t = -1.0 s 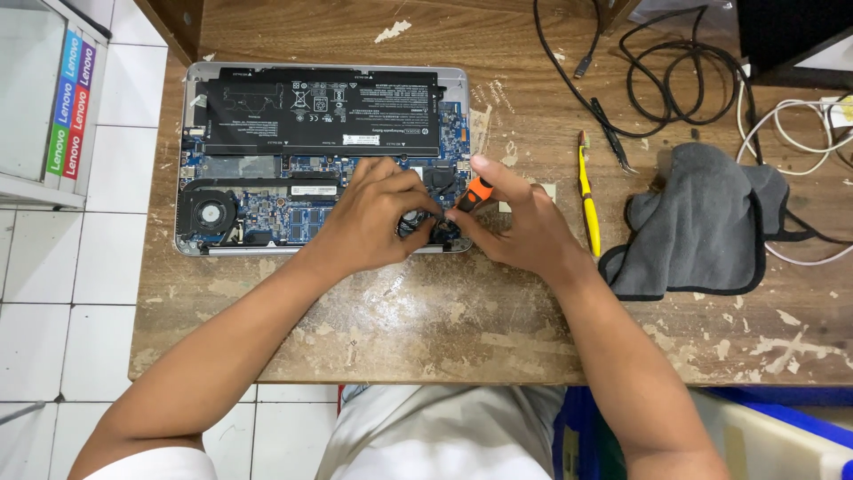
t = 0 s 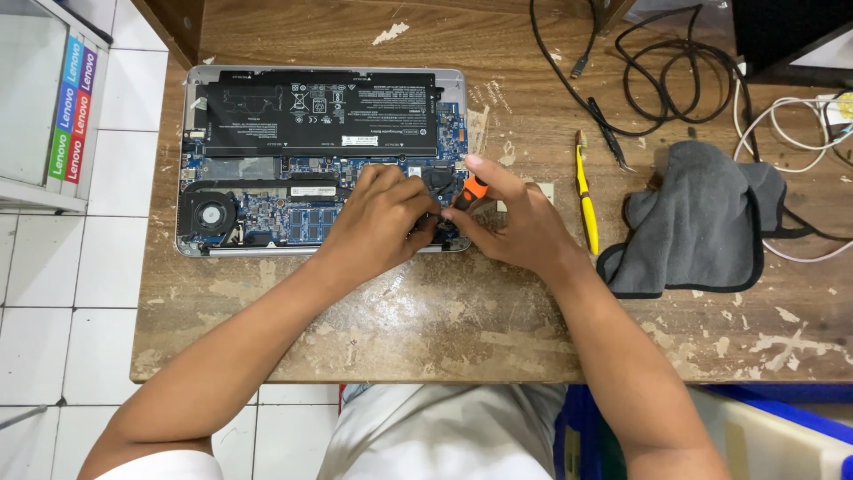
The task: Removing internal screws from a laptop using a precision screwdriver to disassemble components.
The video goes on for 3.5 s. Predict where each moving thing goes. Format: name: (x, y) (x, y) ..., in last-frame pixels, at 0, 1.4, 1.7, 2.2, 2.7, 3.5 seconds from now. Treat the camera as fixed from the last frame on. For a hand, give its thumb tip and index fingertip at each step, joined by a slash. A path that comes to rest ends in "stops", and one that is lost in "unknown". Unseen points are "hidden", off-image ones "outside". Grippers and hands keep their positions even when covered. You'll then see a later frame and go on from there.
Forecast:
orange and black precision screwdriver: (469, 195) (452, 209) stops
right hand: (450, 213)/(467, 154) (453, 231)/(439, 187) (461, 228)/(446, 191) (464, 229)/(449, 199) (457, 224)/(442, 189) (455, 228)/(439, 190)

